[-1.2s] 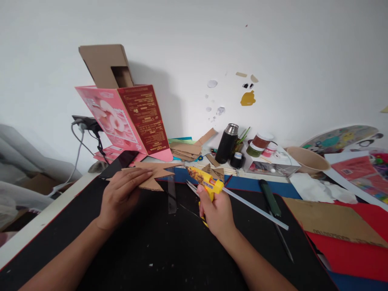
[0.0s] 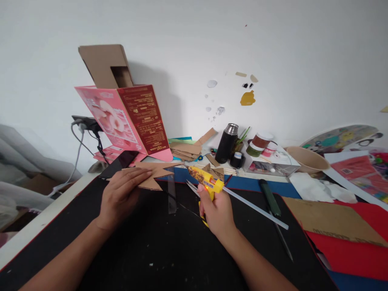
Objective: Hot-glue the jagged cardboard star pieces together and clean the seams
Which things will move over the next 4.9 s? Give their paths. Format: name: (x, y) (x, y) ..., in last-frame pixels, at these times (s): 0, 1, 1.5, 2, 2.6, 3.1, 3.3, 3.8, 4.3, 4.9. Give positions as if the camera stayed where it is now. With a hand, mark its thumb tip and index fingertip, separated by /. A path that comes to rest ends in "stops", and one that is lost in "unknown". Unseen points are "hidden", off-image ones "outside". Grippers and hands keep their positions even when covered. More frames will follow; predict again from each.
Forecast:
jagged brown cardboard star: (150, 172) (148, 171) (149, 171) (150, 171) (149, 171) (149, 171) (149, 171) (149, 172) (133, 162) (144, 170)
yellow hot glue gun: (207, 181) (207, 182) (208, 182) (207, 182) (207, 182) (208, 182) (208, 181) (208, 181) (178, 208) (164, 224)
left hand: (143, 181)/(153, 174) (141, 181)/(150, 173) (141, 180)/(151, 173) (142, 181)/(152, 173) (141, 181)/(153, 174) (142, 181)/(152, 174) (142, 181)/(152, 174) (142, 182)/(153, 174) (128, 171)/(136, 163) (138, 178)/(149, 172)
right hand: (199, 185)/(202, 210) (198, 185)/(202, 209) (198, 185)/(201, 208) (198, 185)/(202, 210) (198, 185)/(202, 209) (199, 185)/(202, 209) (199, 184)/(202, 208) (199, 184)/(200, 204) (178, 212)/(179, 210) (165, 239)/(167, 217)

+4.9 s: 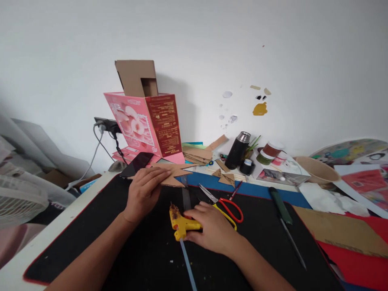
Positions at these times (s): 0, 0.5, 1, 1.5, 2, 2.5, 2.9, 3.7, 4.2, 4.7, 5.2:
jagged brown cardboard star: (167, 171) (172, 179) (173, 187) (175, 189) (174, 186) (171, 184) stops
left hand: (161, 179)/(172, 173) (165, 185)/(177, 180) (171, 188)/(177, 184) (171, 190)/(181, 183) (169, 188)/(181, 178) (165, 185)/(179, 175) stops
right hand: (182, 238)/(182, 217) (204, 196)/(202, 194) (210, 191)/(210, 185) (207, 194)/(206, 192) (209, 194)/(206, 192) (204, 198)/(202, 193) (203, 198)/(201, 193) (206, 196)/(201, 193) stops

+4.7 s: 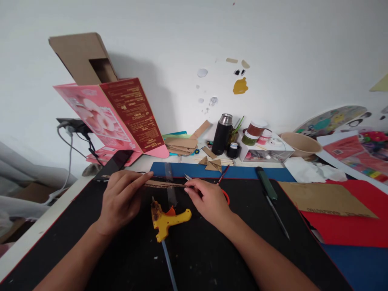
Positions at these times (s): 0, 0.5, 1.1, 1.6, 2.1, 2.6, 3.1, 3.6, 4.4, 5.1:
jagged brown cardboard star: (146, 182) (146, 181) (147, 181) (145, 181) (147, 181) (147, 181) (145, 181) (147, 182) (138, 177) (149, 183)
left hand: (142, 184)/(154, 172) (141, 184)/(152, 171) (143, 185)/(156, 172) (140, 184)/(153, 171) (142, 184)/(155, 171) (143, 184)/(155, 173) (142, 184)/(154, 172) (143, 184)/(155, 173) (134, 180)/(145, 168) (145, 186)/(156, 175)
right hand: (187, 189)/(184, 186) (189, 187)/(184, 183) (189, 187)/(184, 185) (191, 186)/(186, 182) (189, 186)/(185, 187) (191, 186)/(186, 186) (189, 187)/(187, 180) (190, 186)/(186, 186) (203, 172)/(205, 185) (183, 187)/(184, 191)

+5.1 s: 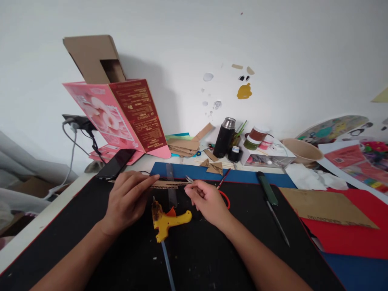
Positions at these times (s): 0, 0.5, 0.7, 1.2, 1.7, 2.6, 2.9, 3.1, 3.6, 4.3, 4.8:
jagged brown cardboard star: (152, 183) (147, 178) (148, 175) (150, 174) (154, 178) (154, 174) (154, 174) (153, 173) (153, 173) (149, 173) (145, 177)
left hand: (148, 185)/(160, 174) (143, 182)/(154, 174) (144, 183)/(154, 178) (149, 188)/(160, 185) (154, 196)/(169, 193) (153, 194)/(165, 188) (150, 192)/(164, 188) (150, 191)/(162, 186) (150, 190)/(162, 186) (144, 186)/(158, 181) (136, 181)/(147, 173)
right hand: (185, 188)/(186, 192) (227, 159)/(227, 175) (217, 162)/(218, 180) (202, 170)/(192, 181) (196, 175)/(191, 188) (196, 176)/(192, 189) (194, 178)/(191, 191) (194, 178)/(191, 191) (194, 178)/(194, 191) (196, 176)/(194, 187) (191, 183)/(191, 182)

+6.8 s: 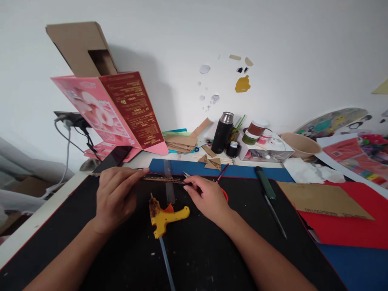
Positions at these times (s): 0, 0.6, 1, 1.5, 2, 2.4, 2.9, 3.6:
left hand: (135, 181)/(149, 170) (138, 181)/(151, 170) (138, 182)/(152, 171) (137, 181)/(150, 171) (145, 185)/(156, 180) stops

